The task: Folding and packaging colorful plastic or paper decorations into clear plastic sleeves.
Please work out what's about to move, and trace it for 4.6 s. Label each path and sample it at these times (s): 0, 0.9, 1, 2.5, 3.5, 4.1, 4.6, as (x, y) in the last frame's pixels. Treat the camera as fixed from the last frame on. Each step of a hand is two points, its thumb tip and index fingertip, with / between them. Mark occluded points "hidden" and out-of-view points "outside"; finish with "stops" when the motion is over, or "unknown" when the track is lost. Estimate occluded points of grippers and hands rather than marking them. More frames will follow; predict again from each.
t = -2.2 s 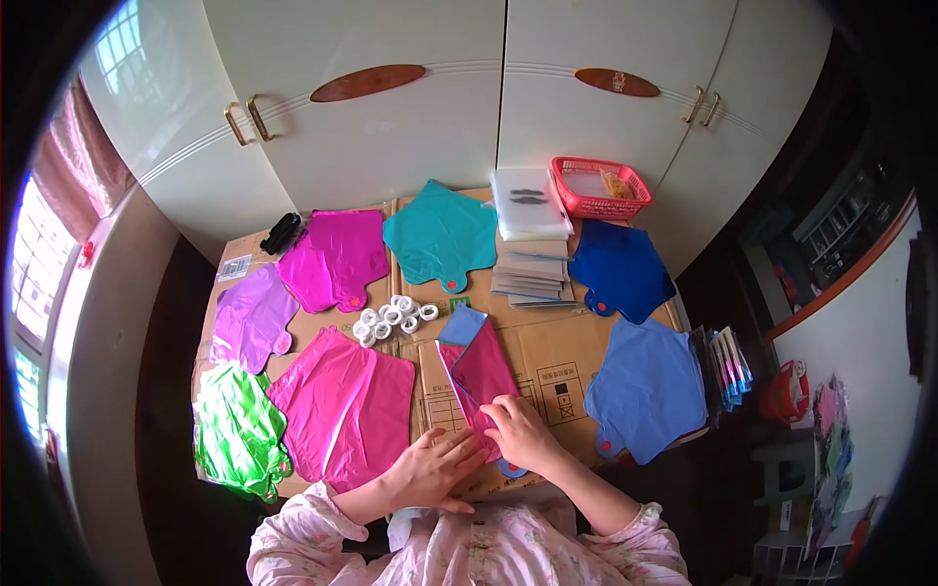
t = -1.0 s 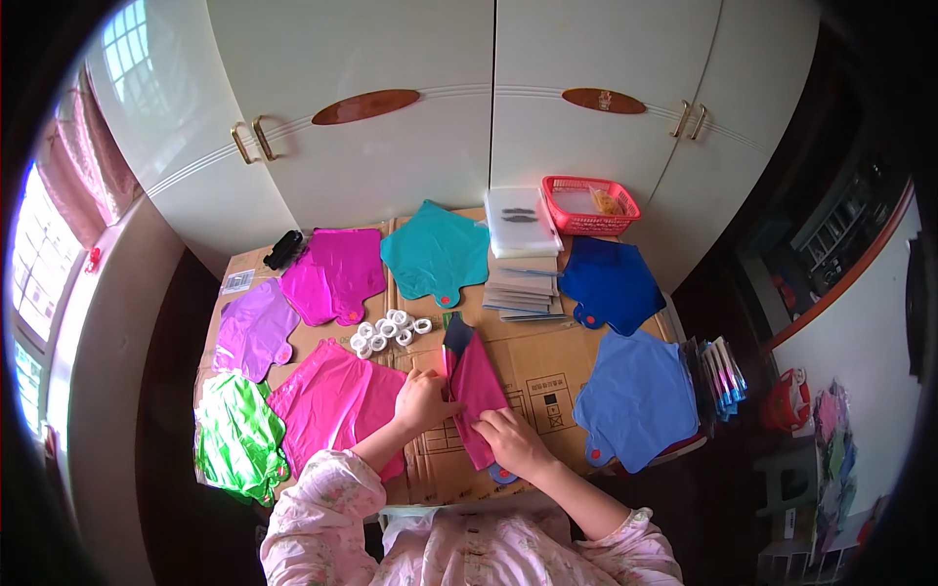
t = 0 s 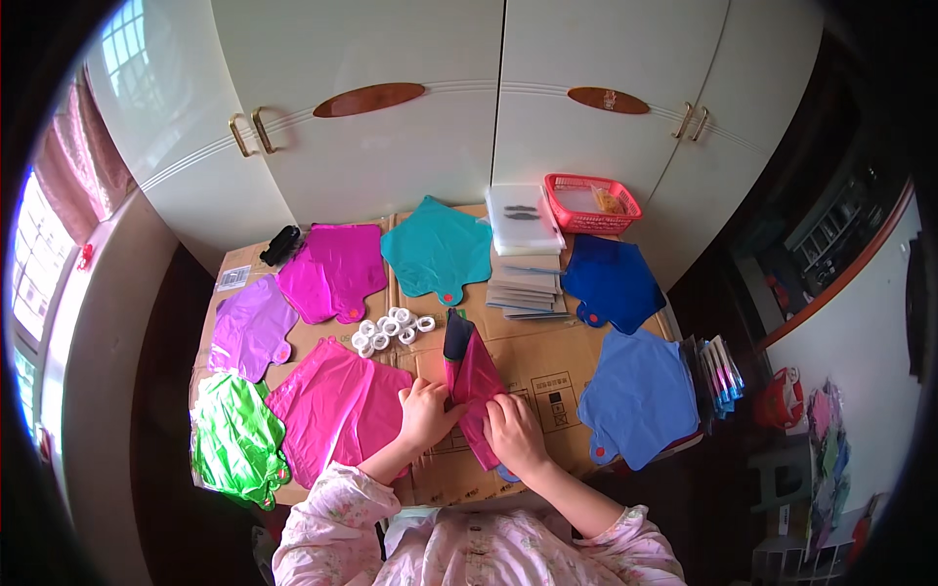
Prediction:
pink and blue foil balloon bundle: (476, 391) (484, 419) (484, 425) (509, 437) (510, 439) (506, 448) (503, 449)
left hand: (466, 408)/(447, 402) (462, 418)/(463, 407) (460, 419)/(466, 409) (462, 442)/(472, 423) (471, 460)/(469, 428) stops
right hand: (487, 418)/(493, 405) (490, 420)/(497, 407) (491, 424)/(493, 410) (509, 398)/(496, 390) (507, 401)/(493, 396) (480, 442)/(473, 393) (483, 462)/(473, 392)

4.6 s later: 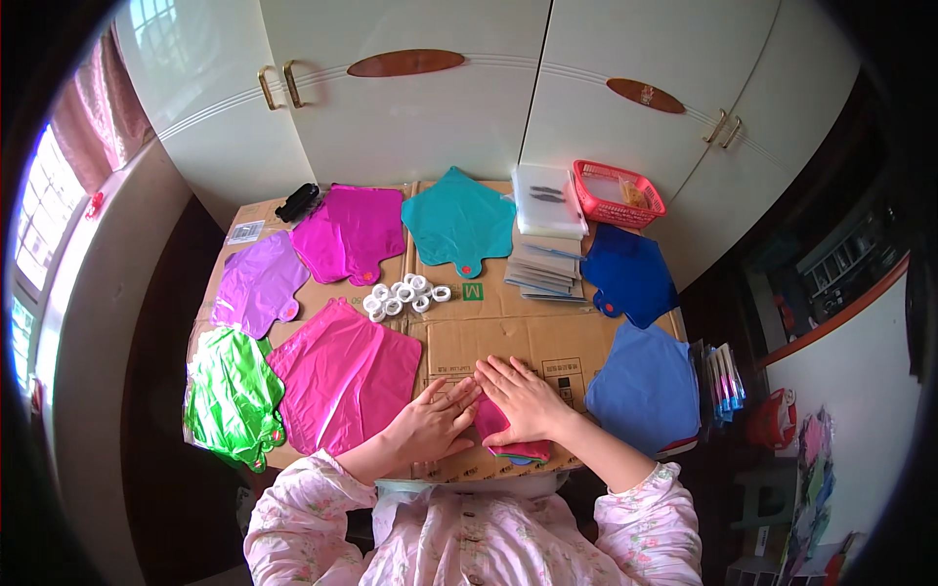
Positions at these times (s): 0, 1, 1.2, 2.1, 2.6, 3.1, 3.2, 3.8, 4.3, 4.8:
pink and blue foil balloon bundle: (506, 429) (492, 457) (498, 440) (483, 423) (484, 422) (482, 422) (484, 420) (493, 405) (497, 416) (496, 427)
left hand: (473, 443)/(473, 403) (476, 488)/(485, 479) (456, 451)/(459, 441) (448, 421)/(446, 420) (452, 422)/(446, 423) (450, 420)/(445, 422) (455, 416)/(450, 418) (461, 393)/(456, 390) (454, 410)/(462, 400) (459, 430)/(458, 424)
right hand: (484, 441)/(482, 368) (486, 489)/(483, 410) (545, 450)/(497, 419) (514, 412)/(502, 408) (513, 414)/(510, 409) (506, 413)/(512, 386) (505, 408)/(504, 397) (508, 382)/(512, 382) (514, 384)/(514, 378) (503, 398)/(489, 381)

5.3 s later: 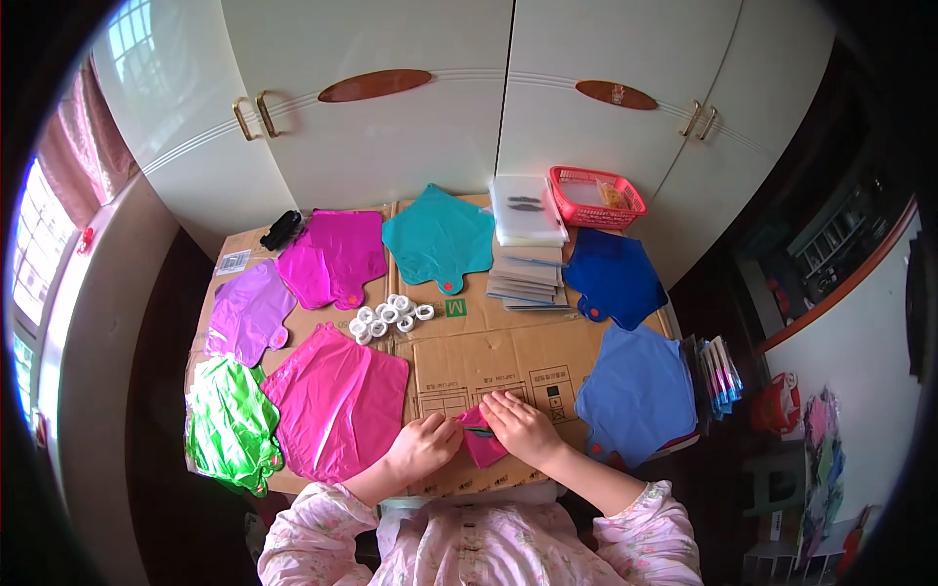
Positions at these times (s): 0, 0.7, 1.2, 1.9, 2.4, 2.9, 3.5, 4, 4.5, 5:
pink and blue foil balloon bundle: (485, 438) (485, 435) (487, 433) (482, 440) (485, 456) (493, 475) (478, 397) (469, 405) (476, 403) (478, 402)
backing card with blue folded edge: hidden hidden hidden hidden (526, 296) (524, 292) (482, 391) stops
left hand: (450, 441)/(453, 431) (453, 445)/(458, 425) (449, 450)/(459, 426) (507, 313)/(505, 312) (508, 304)/(507, 307) (508, 309)/(511, 306) (419, 449)/(423, 437) (464, 478)/(462, 436) (472, 483)/(477, 433) (467, 486)/(478, 437)
right hand: (494, 419)/(486, 405) (499, 416)/(495, 399) (504, 424)/(491, 401) (492, 462)/(491, 417) (491, 493)/(494, 437) (512, 482)/(504, 457) (474, 395)/(472, 383) (466, 408)/(472, 384) (498, 418)/(465, 372) unknown

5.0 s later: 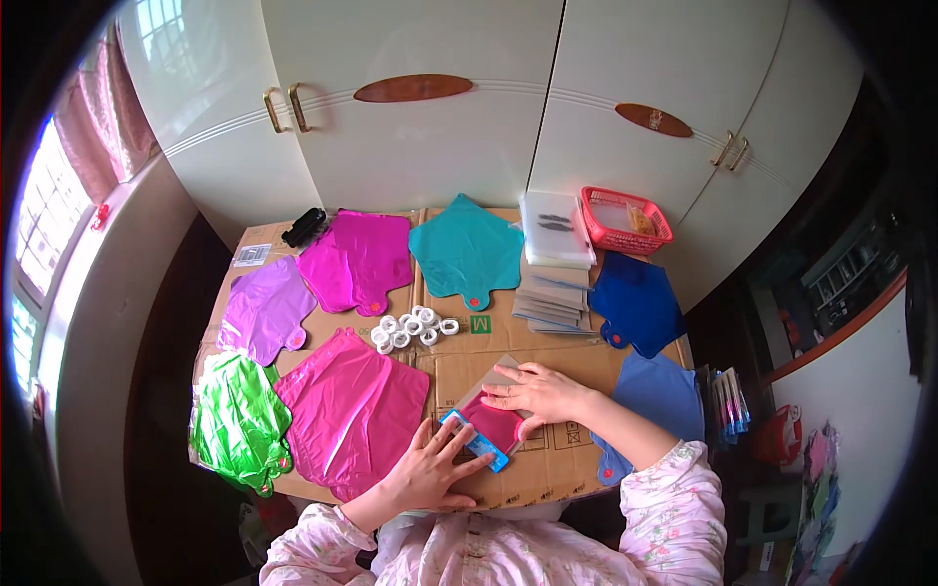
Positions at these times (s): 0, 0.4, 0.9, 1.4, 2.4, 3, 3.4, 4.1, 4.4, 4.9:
small white ribbon roll: (448, 327) (448, 327) (462, 340) (504, 391) hidden hidden hidden hidden hidden hidden
left hand: (477, 503)/(493, 455) (499, 507)/(509, 457) (508, 504)/(513, 455) (508, 501)/(514, 458) (509, 501)/(514, 458) (506, 501)/(513, 458) (508, 500)/(516, 455) (489, 467)/(508, 448) stops

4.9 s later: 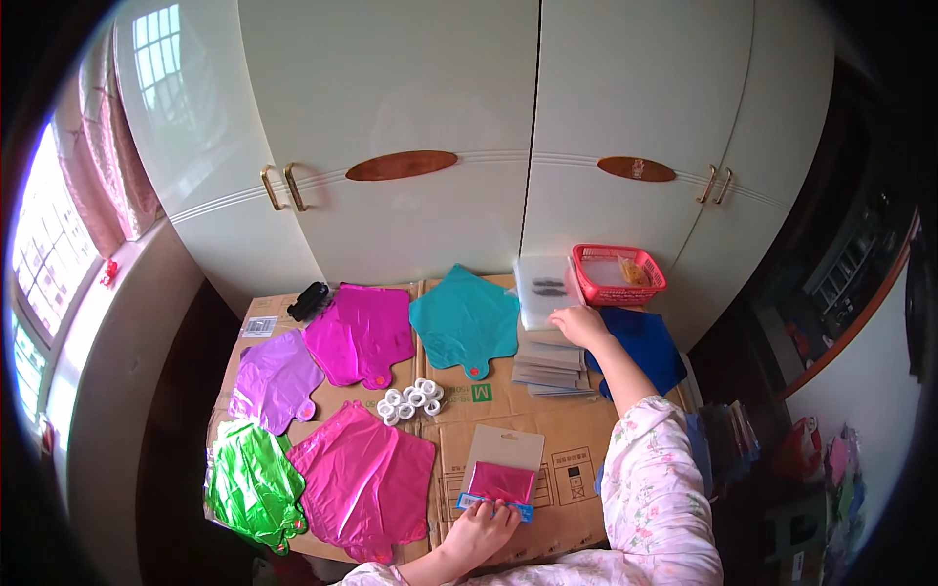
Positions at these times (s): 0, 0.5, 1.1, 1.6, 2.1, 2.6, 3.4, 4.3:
pink and blue foil balloon bundle: (501, 483) (500, 483) (501, 481) (473, 470) (492, 488) (505, 492) (493, 481) (516, 463)
backing card with blue folded edge: (503, 469) (500, 469) (503, 467) (480, 453) (497, 475) (509, 479) (500, 471) (522, 450)
clear plastic sleeve: (547, 290) (544, 289) (566, 391) (557, 421) (562, 426) (548, 434) (528, 435) (532, 426)
left hand: (501, 524)/(509, 508) (502, 524)/(509, 509) (506, 516)/(512, 502) (468, 504)/(477, 486) (486, 523)/(497, 512) (498, 533)/(513, 518) (484, 518)/(501, 510) (504, 503)/(522, 488)
right hand: (556, 320)/(554, 321) (551, 313)/(557, 313) (553, 433)/(554, 424) (555, 449)/(557, 437) (550, 446)/(548, 442) (532, 451)/(529, 448) (512, 460)/(510, 455) (533, 489)/(525, 471)

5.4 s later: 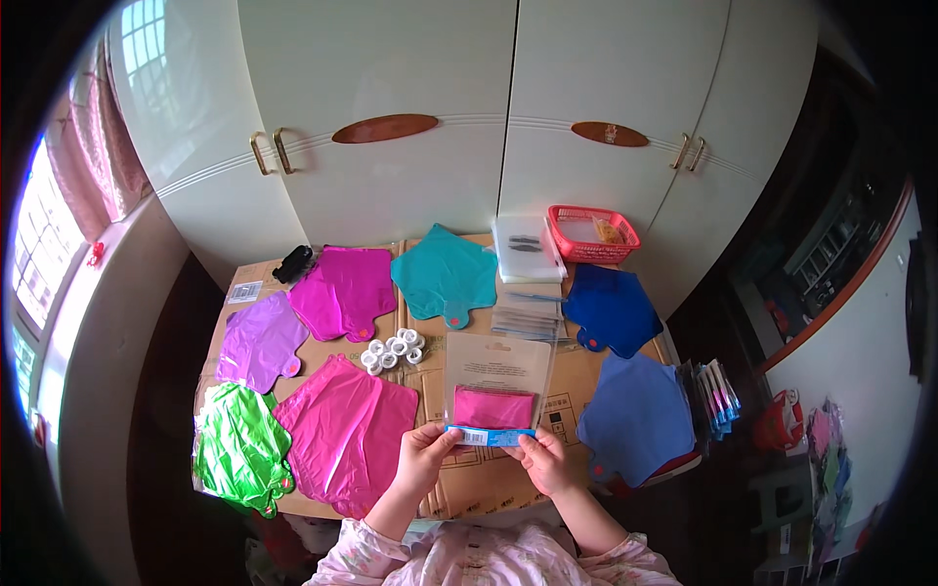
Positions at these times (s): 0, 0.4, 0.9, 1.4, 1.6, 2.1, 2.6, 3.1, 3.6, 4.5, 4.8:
pink and blue foil balloon bundle: (492, 409) (494, 403) (490, 401) (485, 401) (481, 402) (467, 445) (465, 456) (465, 450) (479, 422) (472, 421) (473, 412)
backing card with blue folded edge: (495, 391) (495, 384) (491, 382) (485, 382) (484, 384) (484, 432) (483, 442) (479, 437) (483, 411) (475, 411) (473, 402)
clear plastic sleeve: (498, 375) (498, 372) (493, 378) (485, 382) (484, 384) (484, 432) (483, 442) (479, 437) (483, 411) (475, 411) (473, 402)
left hand: (453, 430)/(462, 430) (452, 428)/(458, 435) (465, 434)/(464, 429) (463, 437)/(459, 431) (471, 443)/(467, 432) (444, 469)/(448, 460) (444, 476)/(447, 460) (443, 479)/(442, 461) (440, 460)/(438, 433) (450, 463)/(459, 446) (459, 455)/(466, 438)
right hand: (522, 434)/(508, 430) (524, 430)/(513, 426) (519, 427)/(513, 431) (509, 431)/(513, 426) (502, 436)/(508, 435) (540, 406)/(530, 399) (536, 421)/(535, 418) (529, 420)/(522, 415) (510, 383)/(506, 382) (508, 415)/(505, 411) (540, 308)/(535, 307)

